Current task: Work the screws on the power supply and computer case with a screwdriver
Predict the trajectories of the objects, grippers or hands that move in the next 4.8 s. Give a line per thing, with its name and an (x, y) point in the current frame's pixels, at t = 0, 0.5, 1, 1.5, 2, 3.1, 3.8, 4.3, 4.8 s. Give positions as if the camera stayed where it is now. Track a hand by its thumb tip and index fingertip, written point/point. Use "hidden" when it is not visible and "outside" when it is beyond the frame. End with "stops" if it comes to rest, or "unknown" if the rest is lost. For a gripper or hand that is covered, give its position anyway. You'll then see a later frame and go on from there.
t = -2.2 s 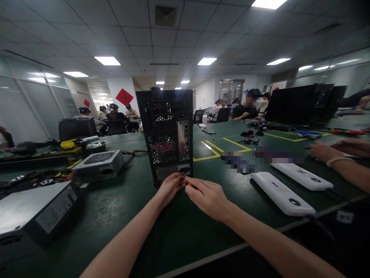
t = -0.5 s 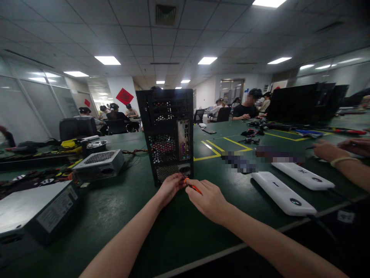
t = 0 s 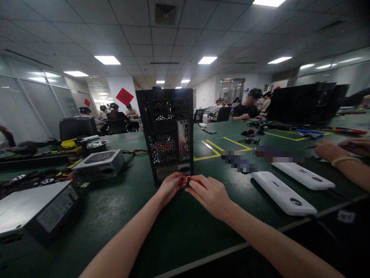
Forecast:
orange and black screwdriver: (191, 180) (190, 181) (190, 182) (192, 184) (188, 183) (193, 191) stops
right hand: (192, 190)/(190, 186) (191, 190)/(190, 186) (191, 191)/(187, 187) (192, 191)/(187, 188) (190, 195)/(184, 191) (191, 194)/(190, 190) (191, 193)/(190, 190) (188, 193)/(188, 190) (188, 193)/(188, 188)

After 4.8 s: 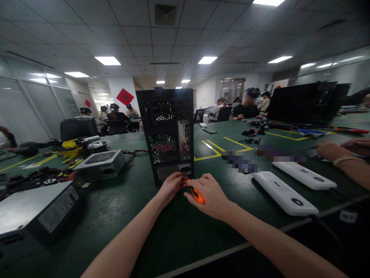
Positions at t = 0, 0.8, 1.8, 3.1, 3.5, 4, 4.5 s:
orange and black screwdriver: (193, 190) (194, 191) (194, 191) (194, 190) (195, 190) (196, 188) (204, 182)
right hand: (189, 193)/(188, 189) (192, 194)/(188, 189) (191, 194)/(190, 190) (191, 193)/(189, 189) (190, 192)/(189, 189) (193, 191)/(190, 187) (200, 182)/(199, 181)

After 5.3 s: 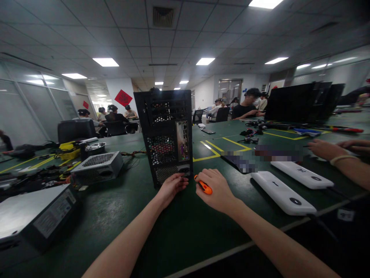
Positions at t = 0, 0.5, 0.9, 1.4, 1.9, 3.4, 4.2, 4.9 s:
right hand: (198, 185)/(198, 185) (197, 185)/(197, 185) (200, 186)/(198, 185) (200, 185)/(199, 184) (199, 185)/(198, 185) (201, 184)/(198, 182) (200, 182)/(198, 181) (194, 190)/(191, 187)

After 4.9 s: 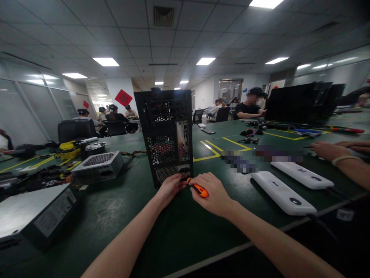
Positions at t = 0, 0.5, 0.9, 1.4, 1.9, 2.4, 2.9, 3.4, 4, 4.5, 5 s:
orange and black screwdriver: (195, 187) (195, 189) (195, 187) (196, 188) (195, 192) (195, 192) (194, 196) (192, 198) (194, 188) (194, 190) (194, 193)
right hand: (194, 190)/(191, 186) (191, 192)/(190, 185) (192, 191)/(190, 186) (193, 191)/(191, 187) (194, 196)/(191, 192) (192, 197)/(190, 192) (192, 198)/(190, 195) (190, 199)/(189, 197) (191, 193)/(188, 187) (193, 194)/(189, 189) (195, 197)/(190, 194)

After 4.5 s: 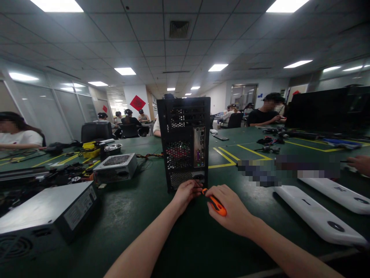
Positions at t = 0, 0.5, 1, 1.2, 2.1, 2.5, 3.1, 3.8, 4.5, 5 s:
orange and black screwdriver: (212, 200) (212, 203) (213, 199) (215, 197) (221, 195) (217, 197) (212, 197) (211, 201) (224, 196) (213, 197)
right hand: (211, 204)/(206, 198) (213, 208)/(207, 204) (215, 205)/(210, 200) (216, 203)/(211, 198) (217, 195)/(215, 195) (214, 198)/(211, 196) (209, 200)/(208, 196) (211, 204)/(208, 200) (219, 194)/(218, 195) (211, 199)/(205, 194)

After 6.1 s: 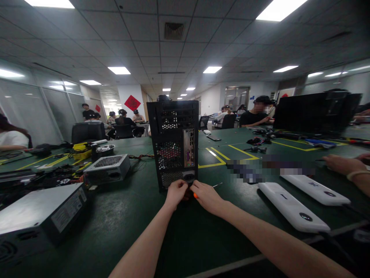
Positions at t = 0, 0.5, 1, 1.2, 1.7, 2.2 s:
orange and black screwdriver: (199, 194) (209, 186) (211, 180) (212, 173) (210, 175) (210, 176)
left hand: (188, 185)/(189, 187) (189, 191)/(192, 191) (200, 204)/(205, 194) (199, 206)/(207, 200) (198, 201)/(201, 200) (190, 196)/(195, 198)
right hand: (198, 195)/(192, 192) (205, 186)/(201, 183) (209, 179)/(204, 177) (209, 172)/(205, 171) (207, 173)/(203, 172) (206, 176)/(202, 173)

